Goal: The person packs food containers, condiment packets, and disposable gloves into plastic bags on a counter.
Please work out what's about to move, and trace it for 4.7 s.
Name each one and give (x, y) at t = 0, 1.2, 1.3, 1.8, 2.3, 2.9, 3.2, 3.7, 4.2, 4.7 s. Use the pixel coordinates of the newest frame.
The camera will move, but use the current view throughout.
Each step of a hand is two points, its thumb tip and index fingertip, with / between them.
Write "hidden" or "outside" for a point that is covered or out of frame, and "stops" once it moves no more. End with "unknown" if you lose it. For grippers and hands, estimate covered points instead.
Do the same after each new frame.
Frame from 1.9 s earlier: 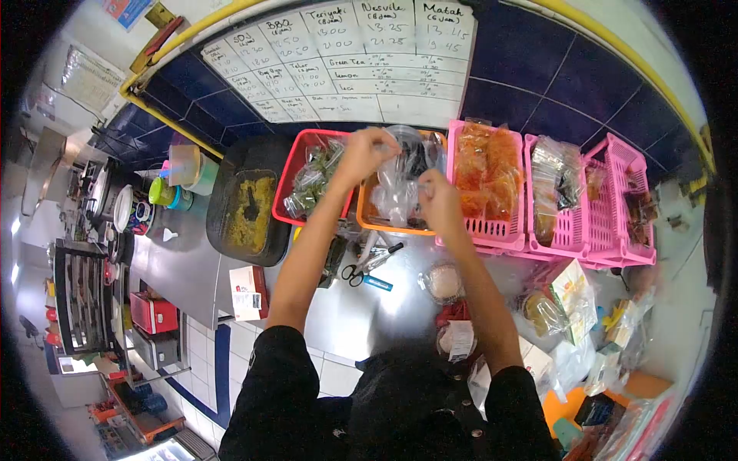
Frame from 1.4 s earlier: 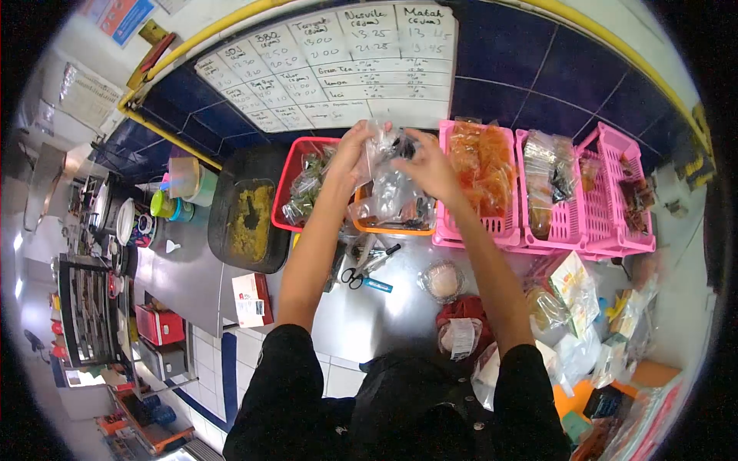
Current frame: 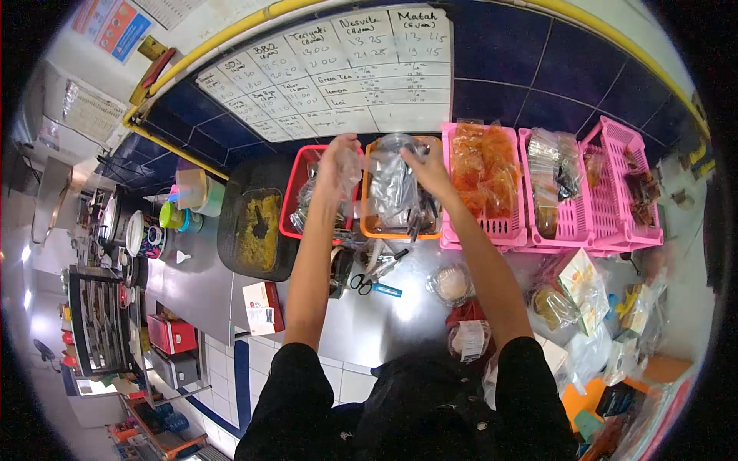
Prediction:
small clear disposable glove packet: (349, 167) (516, 314) (527, 354) hidden hidden hidden hidden hidden hidden hidden
clear plastic carrier bag: (504, 375) (504, 375) (504, 375) (491, 373) (509, 373) (522, 372) (515, 352) (521, 356) (522, 373) (522, 373)
left hand: (348, 139)/(350, 135) (510, 275)/(524, 273) (541, 314)/(552, 320) (516, 428)/(524, 411) (519, 417)/(514, 410) (550, 452)/(567, 403) (549, 454)/(567, 408) (531, 431)/(545, 412) (439, 282)/(425, 282) (450, 279)/(454, 268)
right hand: (401, 152)/(420, 143) (508, 353)/(536, 332) (513, 380)/(537, 365) (548, 393)/(542, 397) (577, 407)/(576, 400) (532, 407)/(536, 397) (555, 328)/(557, 317) (540, 370)/(541, 357) (474, 447)/(476, 438) (456, 445)/(459, 434)

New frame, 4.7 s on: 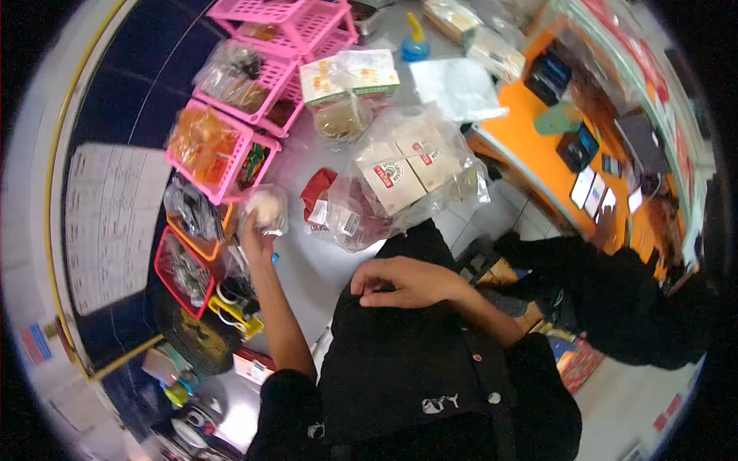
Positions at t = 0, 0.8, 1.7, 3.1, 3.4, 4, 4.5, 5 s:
clear plastic carrier bag: (409, 173) (409, 173) (412, 170) (426, 185) (426, 185) (426, 185) (419, 175) (408, 182)
wrapped round rice portion: (265, 209) (406, 165) (429, 146) stops
round plastic container with label: (337, 216) (337, 216) (337, 216) (336, 220) (340, 227) (316, 258) (429, 241) (423, 195)
left hand: (253, 210)/(255, 201) (250, 242)/(248, 229) (355, 156)/(343, 158) (332, 233)/(316, 224) (336, 226)/(321, 220) (293, 271)/(288, 245) (383, 227)/(376, 213) (372, 259)/(366, 212)
right hand: (366, 300)/(361, 288) (405, 163)/(425, 143) (427, 167)/(427, 144) (362, 287)/(361, 273) (359, 270)/(365, 253) (328, 275)/(330, 247) (442, 244)/(437, 220) (439, 186)/(429, 191)

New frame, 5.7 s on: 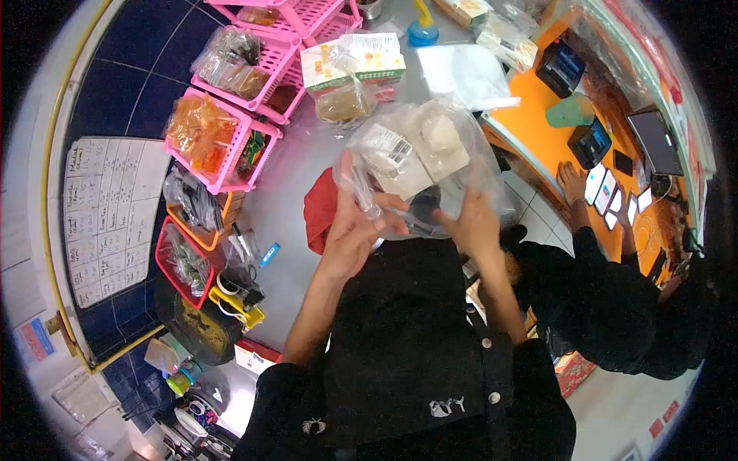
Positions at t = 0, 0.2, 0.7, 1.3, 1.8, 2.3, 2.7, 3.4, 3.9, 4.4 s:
clear plastic carrier bag: (424, 167) (425, 155) (415, 143) (409, 135) (410, 146) (421, 143) (410, 135) (413, 142) (419, 151) (447, 164)
red and cream food box: (398, 171) (398, 171) (398, 171) (398, 171) (398, 171) (398, 171) (398, 171) (398, 171) (398, 171) (398, 191)
red and cream food box: (442, 150) (442, 150) (442, 150) (442, 150) (442, 150) (442, 150) (442, 150) (442, 150) (442, 150) (449, 124)
round plastic container with label: (386, 148) (386, 148) (386, 148) (386, 148) (386, 148) (386, 148) (386, 148) (386, 148) (386, 148) (382, 165)
left hand: (383, 216)/(347, 153) (363, 200)/(339, 141) (322, 174)/(327, 172) (403, 177)/(350, 103) (426, 127)/(419, 111) (457, 118)/(443, 104) (435, 129)/(391, 96) (451, 128)/(434, 102) (347, 167)/(327, 145) (408, 156)/(405, 130)
right hand: (442, 210)/(474, 165) (476, 152)/(508, 105) (512, 89)/(504, 82) (435, 131)/(432, 118) (439, 151)/(424, 103) (424, 145)/(419, 98) (408, 144)/(413, 103) (411, 164)/(396, 127) (404, 141)/(397, 129) (348, 178)/(366, 123)

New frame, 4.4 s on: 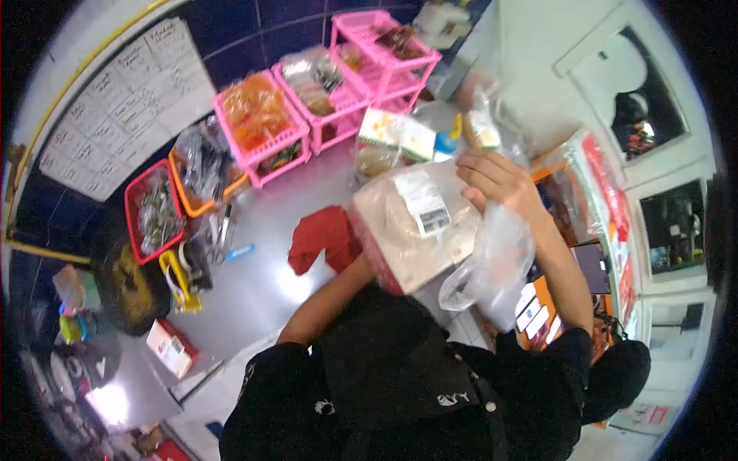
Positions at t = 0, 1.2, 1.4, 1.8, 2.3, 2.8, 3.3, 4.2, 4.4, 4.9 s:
clear plastic carrier bag: (444, 230) (510, 219) (499, 194) (526, 265) (328, 233) (281, 222) (274, 211) (291, 215) (298, 212) (316, 225)
red and cream food box: (404, 236) (441, 229) (471, 190) (486, 281) (316, 231) (300, 245) stops
red and cream food box: (452, 207) (515, 249) (529, 259) (452, 250) (376, 240) (312, 203) stops
wrapped round rice portion: hidden (505, 176) hidden hidden hidden (299, 192) stops
round plastic container with label: (419, 207) hidden hidden hidden (317, 211) hidden hidden hidden hidden hidden
thin cable tie: hidden hidden hidden hidden hidden hidden (205, 232) (295, 188) (327, 174) hidden
left hand: (423, 214)/(426, 198) (460, 232)/(468, 211) (472, 310)/(493, 290) (456, 235)/(459, 236) (237, 211)/(248, 214) (289, 215)/(287, 210) (289, 211)/(283, 200) (299, 222)/(293, 226) (292, 222)/(290, 214) (289, 221)/(294, 208)
right hand: (461, 184)/(467, 169) (578, 171)/(589, 171) (565, 188)/(573, 187) (463, 181)/(471, 176) (347, 206)/(352, 197) (301, 202)/(297, 194) (219, 239)/(217, 238) (196, 245)/(190, 238) (324, 188)/(325, 179) (307, 221)/(309, 216)

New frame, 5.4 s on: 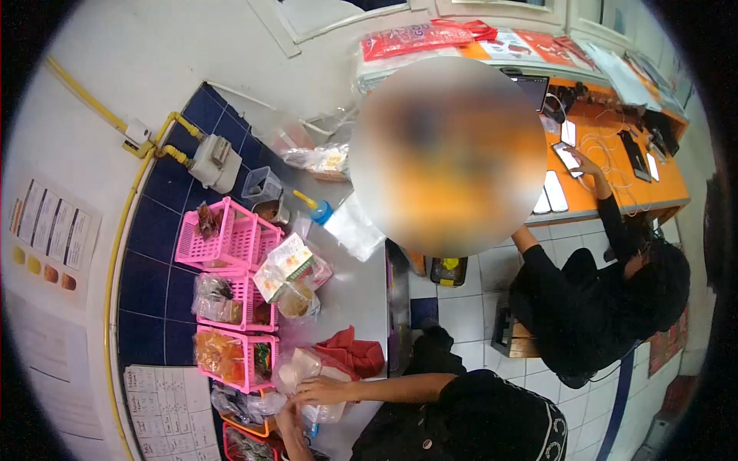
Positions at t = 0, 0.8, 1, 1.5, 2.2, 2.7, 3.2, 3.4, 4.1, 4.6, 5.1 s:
clear plastic carrier bag: (307, 386) (275, 389) (277, 389) (282, 390) (276, 401) (285, 393) (279, 354) (310, 175) (378, 9) (341, 18) (281, 39)
red and cream food box: (321, 407) (321, 407) (321, 407) (321, 407) (321, 407) (321, 407) (313, 393) (327, 287) (369, 29) hidden hidden
red and cream food box: (319, 371) (319, 371) (319, 371) (319, 371) (319, 371) (319, 371) (339, 367) (364, 271) (408, 29) hidden hidden
round plastic container with label: hidden (309, 401) (309, 401) (309, 401) (309, 401) (305, 393) (298, 381) (303, 245) hidden hidden hidden
left hand: (291, 392)/(286, 388) (288, 392)/(285, 391) (286, 391)/(283, 391) (296, 396)/(290, 391) (296, 394)/(290, 388) (296, 392)/(295, 390) (210, 399)/(198, 387) (160, 393)/(153, 366) (241, 329)/(245, 320) (250, 322)/(250, 316) outside
right hand: (306, 397)/(297, 391) (295, 390)/(294, 386) (297, 390)/(295, 385) (296, 387)/(292, 384) (290, 386)/(287, 384) (304, 394)/(305, 393) (283, 355)/(280, 349) (282, 187)/(280, 185) outside (341, 50)/(343, 52) (308, 225)/(305, 222)

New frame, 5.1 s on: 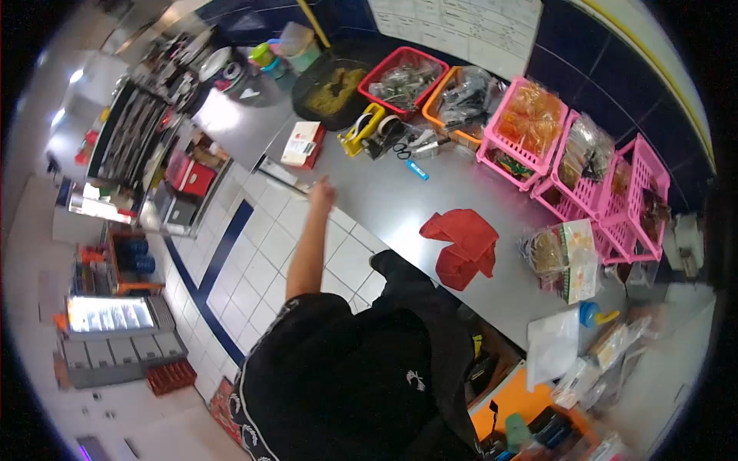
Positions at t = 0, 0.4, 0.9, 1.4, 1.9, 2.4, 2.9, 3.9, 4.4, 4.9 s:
red and cream food box with label: (303, 144) (304, 142) (367, 214) (526, 328) (527, 321) (527, 321) (527, 321) (519, 309) (503, 319) (503, 237)
clear plastic carrier bag: hidden hidden hidden hidden (625, 387) (548, 327) (526, 298) (455, 271) (453, 249) (435, 253)
left hand: (321, 176)/(327, 171) (307, 143)/(293, 134) (354, 230)/(360, 189) (502, 331)/(537, 312) (484, 294)/(492, 268) (591, 298)/(592, 313) (518, 293)/(531, 283) (455, 247)/(468, 241) (478, 226)/(480, 219) (489, 233)/(486, 242)
right hand: (580, 350)/(586, 345) (564, 378)/(576, 370) (533, 384)/(539, 378) (604, 374)/(608, 367) (618, 375)/(616, 380) (529, 376)/(531, 383) (523, 328)/(528, 322) (525, 289)/(534, 334) (501, 317)/(542, 334) (481, 232)/(537, 264)

